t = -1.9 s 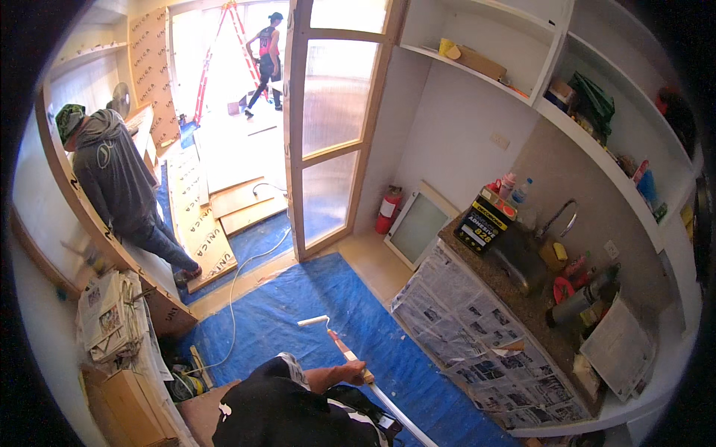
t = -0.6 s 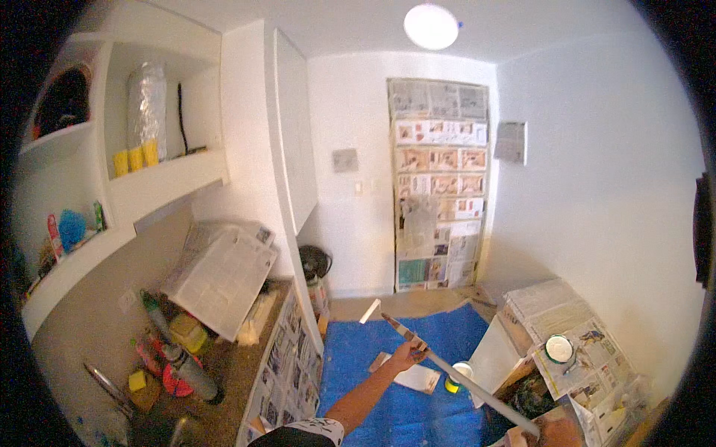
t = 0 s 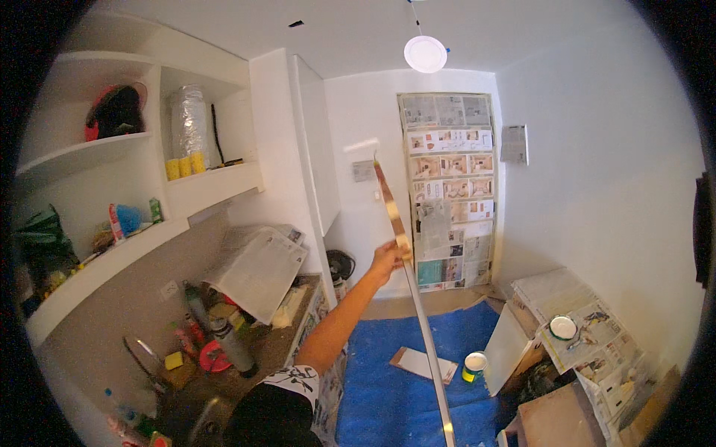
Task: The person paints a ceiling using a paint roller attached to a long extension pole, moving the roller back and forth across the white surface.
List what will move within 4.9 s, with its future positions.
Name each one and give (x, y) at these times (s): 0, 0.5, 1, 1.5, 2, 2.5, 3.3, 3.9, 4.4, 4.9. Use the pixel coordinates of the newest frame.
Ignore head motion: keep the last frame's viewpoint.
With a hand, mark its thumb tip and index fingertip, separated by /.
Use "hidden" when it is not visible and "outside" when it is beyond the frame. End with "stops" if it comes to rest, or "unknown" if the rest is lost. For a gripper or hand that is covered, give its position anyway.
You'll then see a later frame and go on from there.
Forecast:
paint roller on long extension pole: (416, 299) (386, 268) (355, 259) (340, 262) (312, 292) (301, 235) (294, 206) (302, 196) stops
left hand: (408, 249)/(409, 246) (382, 352)/(388, 341) outside (372, 436)/(372, 440) outside outside (316, 422)/(304, 420) (313, 402)/(304, 401) (313, 399)/(305, 399) (311, 396)/(304, 398)
right hand: outside outside (367, 359)/(370, 374) (339, 309)/(338, 320) (315, 224)/(312, 225) (306, 177)/(305, 181) (301, 150)/(300, 152) (307, 145)/(306, 148) stops

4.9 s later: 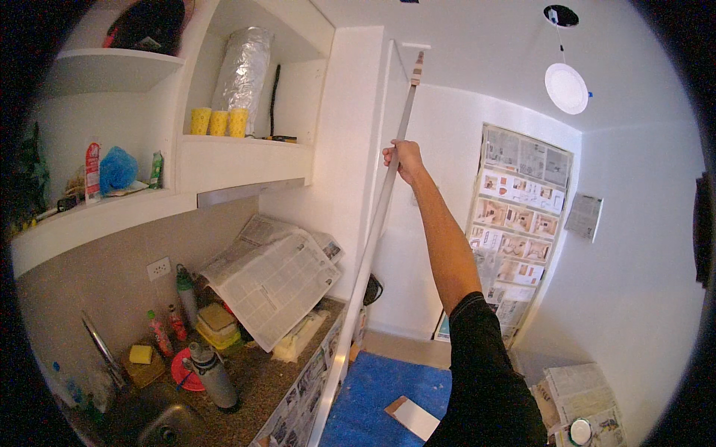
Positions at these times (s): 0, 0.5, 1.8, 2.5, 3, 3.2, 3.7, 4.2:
paint roller on long extension pole: (377, 219) (378, 212) hidden hidden (224, 314) (268, 261) (300, 219) (301, 207)
right hand: (395, 141)/(390, 141) (396, 133)/(391, 137) outside/(268, 12) (181, 103)/(194, 109) (326, 125)/(325, 126) (347, 120)/(344, 118) (359, 118)/(357, 119) (357, 113)/(354, 115)

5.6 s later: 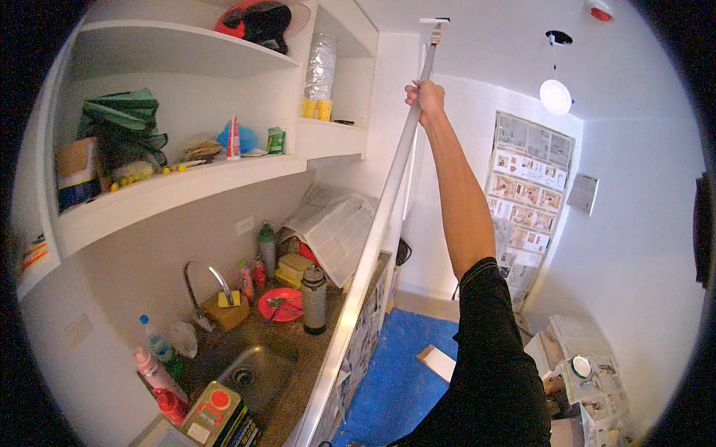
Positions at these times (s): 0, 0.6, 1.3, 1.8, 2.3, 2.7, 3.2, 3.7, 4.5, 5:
paint roller on long extension pole: (395, 177) (372, 219) (371, 201) (360, 187) (360, 169) (358, 166) (358, 154) (315, 160) (279, 172) (350, 153)
left hand: outside outside outside outside (283, 413)/(278, 425) (289, 388)/(281, 400) (285, 362)/(279, 374) outside/(222, 440) outside (269, 384)/(258, 387)
right hand: (419, 84)/(414, 83) (417, 60)/(412, 59) (400, 101)/(396, 100) (381, 114)/(379, 115) (379, 106)/(377, 108) (380, 106)/(376, 107) (383, 95)/(380, 96) (365, 71)/(362, 71) (350, 67)/(346, 69) (385, 86)/(380, 88)

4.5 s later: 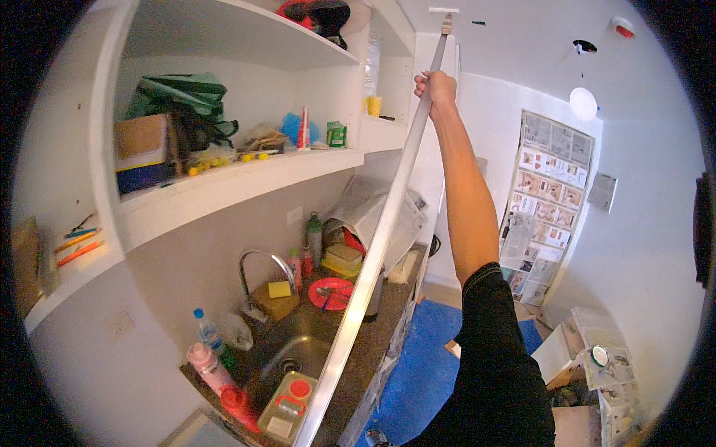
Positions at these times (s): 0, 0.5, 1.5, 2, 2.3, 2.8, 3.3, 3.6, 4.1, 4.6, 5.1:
paint roller on long extension pole: (404, 168) (425, 151) (436, 203) (464, 177) (468, 165) (466, 162) (461, 156) (462, 153) (463, 161) (460, 170) (452, 163)
left hand: outside (353, 368)/(343, 372) outside (357, 398)/(356, 416) (407, 356)/(391, 367) (411, 345)/(396, 355) (412, 335)/(399, 345) (414, 331)/(400, 342) (387, 394)/(378, 404) outside (341, 437)/outside
right hand: (429, 74)/(424, 74) (438, 88)/(434, 89) (448, 119)/(443, 118) (469, 119)/(466, 119) (471, 114)/(467, 114) (467, 113)/(464, 114) (463, 108)/(459, 108) (463, 104)/(460, 104) (463, 94)/(462, 94) (465, 80)/(461, 79) (461, 87)/(456, 86)

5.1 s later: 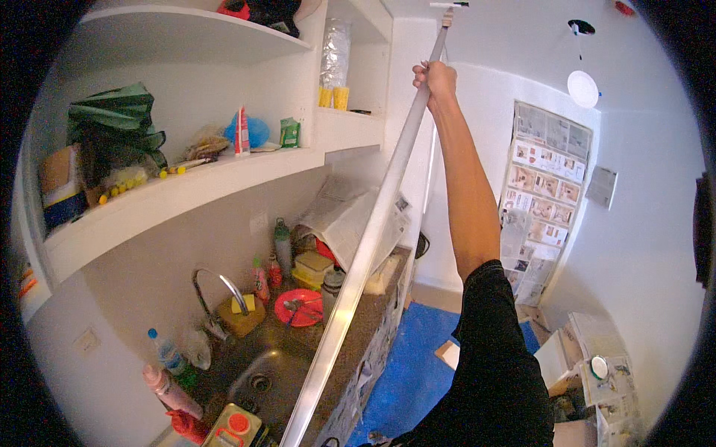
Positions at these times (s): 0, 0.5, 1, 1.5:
paint roller on long extension pole: (398, 161) (422, 152) (433, 148) (426, 146)
left hand: outside (322, 424)/(314, 438) (335, 416)/(323, 424) (307, 426)/(302, 427)
right hand: (428, 63)/(422, 64) (436, 80)/(432, 79) stops

